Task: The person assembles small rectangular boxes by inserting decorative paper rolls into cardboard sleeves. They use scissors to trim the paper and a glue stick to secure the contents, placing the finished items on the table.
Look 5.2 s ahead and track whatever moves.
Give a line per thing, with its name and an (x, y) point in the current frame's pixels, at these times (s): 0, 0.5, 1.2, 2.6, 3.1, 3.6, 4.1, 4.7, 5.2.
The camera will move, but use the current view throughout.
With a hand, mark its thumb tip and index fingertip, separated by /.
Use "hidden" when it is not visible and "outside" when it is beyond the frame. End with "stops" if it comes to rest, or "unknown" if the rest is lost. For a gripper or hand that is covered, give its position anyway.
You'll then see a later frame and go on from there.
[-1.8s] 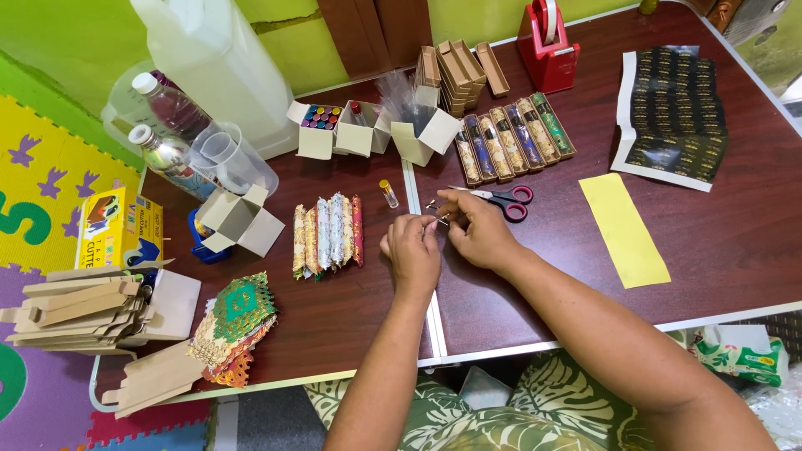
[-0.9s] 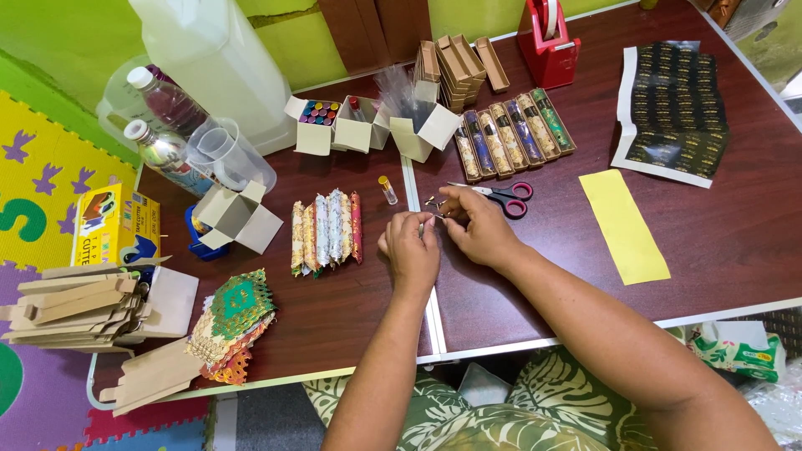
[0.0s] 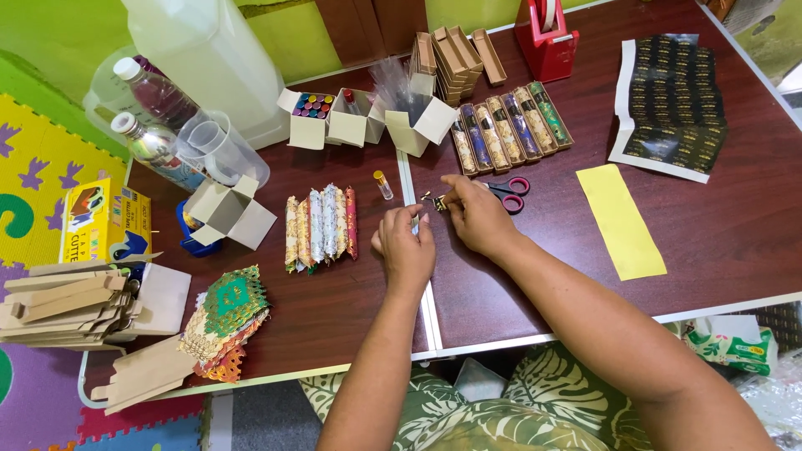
narrow brown cardboard tray: (465, 49) (465, 49) (465, 49) (465, 49) (466, 51) (483, 36) (486, 256) (485, 271) (483, 269)
left hand: (427, 221)/(422, 210) (424, 215)/(419, 221) (373, 282)/(372, 284) unknown
right hand: (453, 209)/(442, 183) (456, 202)/(449, 181) (460, 192)/(462, 170) (483, 53)/(489, 62) (475, 60)/(482, 64) (499, 52)/(501, 69) (517, 263)/(530, 269) (525, 287)/(521, 243) (518, 289)/(510, 256)

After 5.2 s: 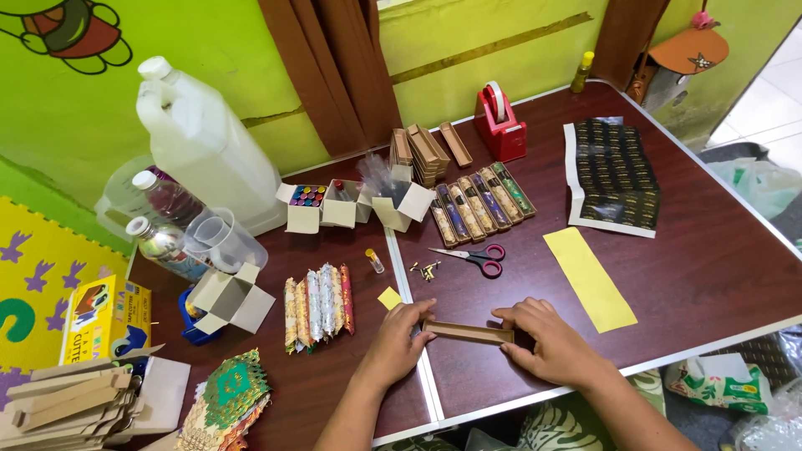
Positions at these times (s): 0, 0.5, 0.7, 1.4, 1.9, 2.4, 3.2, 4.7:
narrow brown cardboard tray: (467, 332) (465, 331) (468, 329) (476, 315) stops
white and silver patterned paper roll: (315, 306) (315, 306) (315, 306) (315, 306) (316, 297) (315, 300) hidden (495, 310)
left hand: (433, 337)/(436, 301) (431, 332)/(433, 307) (434, 331)/(433, 308) (310, 305)/(301, 298) (323, 306)/(304, 301) (315, 306)/(292, 298) (480, 335)/(490, 324) (433, 323)/(442, 287)
right hand: (502, 348)/(491, 317) (499, 343)/(493, 330) (501, 343)/(496, 328) (506, 339)/(507, 314) (505, 340)/(505, 312) (505, 340)/(505, 309) (492, 345)/(486, 325) (504, 320)/(502, 306)

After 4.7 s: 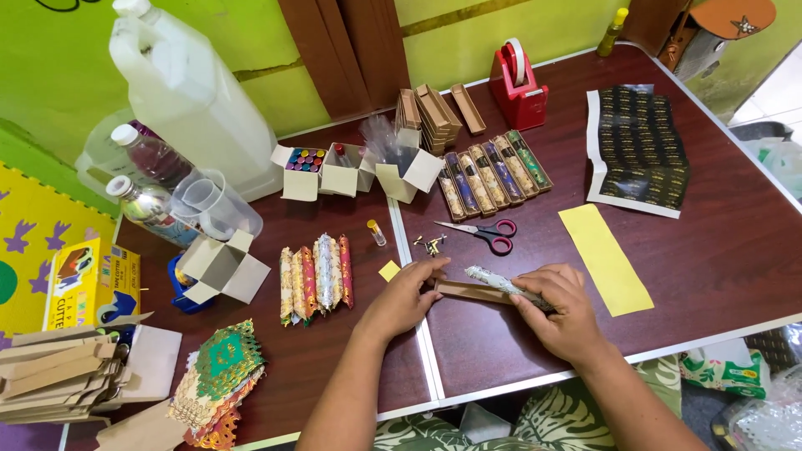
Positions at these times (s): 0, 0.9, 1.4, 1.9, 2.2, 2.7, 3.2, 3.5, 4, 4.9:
narrow brown cardboard tray: (477, 292) (482, 303) (484, 304) (495, 308) stops
white and silver patterned paper roll: (506, 287) (480, 298) (480, 299) (494, 302) stops
left hand: (438, 297)/(449, 260) (448, 303)/(458, 262) (449, 303)/(461, 262) (450, 304)/(461, 264) (451, 303)/(461, 265) (451, 303)/(461, 266) (448, 302)/(459, 267) (448, 301)/(459, 267) (445, 299)/(456, 267) (454, 303)/(461, 287)
right hand: (514, 297)/(512, 283) (496, 306)/(494, 298) (499, 307)/(495, 300) (548, 280)/(538, 270) (508, 315)/(502, 300) (500, 325)/(497, 303) (500, 325)/(498, 304) (500, 326)/(501, 306) (500, 324)/(506, 307) (505, 320)/(508, 311)

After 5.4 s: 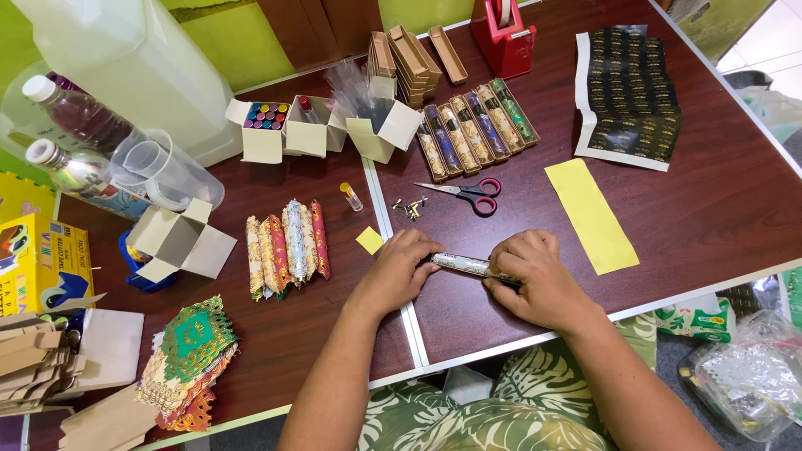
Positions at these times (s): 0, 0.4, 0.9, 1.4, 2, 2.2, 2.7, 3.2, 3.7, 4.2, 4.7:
white and silver patterned paper roll: (472, 267) (463, 263) (457, 263) (459, 264) (470, 259) stops
right hand: (488, 284)/(495, 276) (480, 288)/(476, 271) (480, 283)/(479, 274) (479, 282)/(480, 275) (501, 282)/(498, 254) (502, 276)/(498, 257) (501, 276)/(499, 269) (502, 273)/(489, 266) (502, 273)/(487, 266) stops

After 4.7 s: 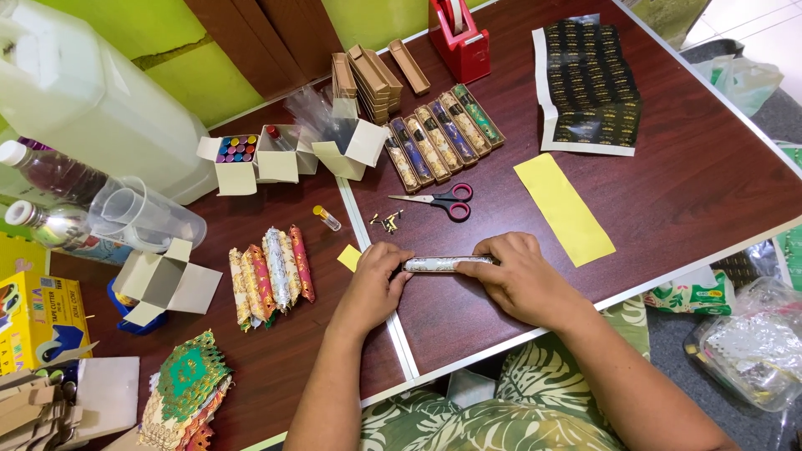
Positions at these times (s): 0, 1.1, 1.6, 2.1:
right hand: (481, 278)/(461, 270) (481, 278)/(470, 273) (481, 278)/(479, 277) (479, 278)/(473, 270)

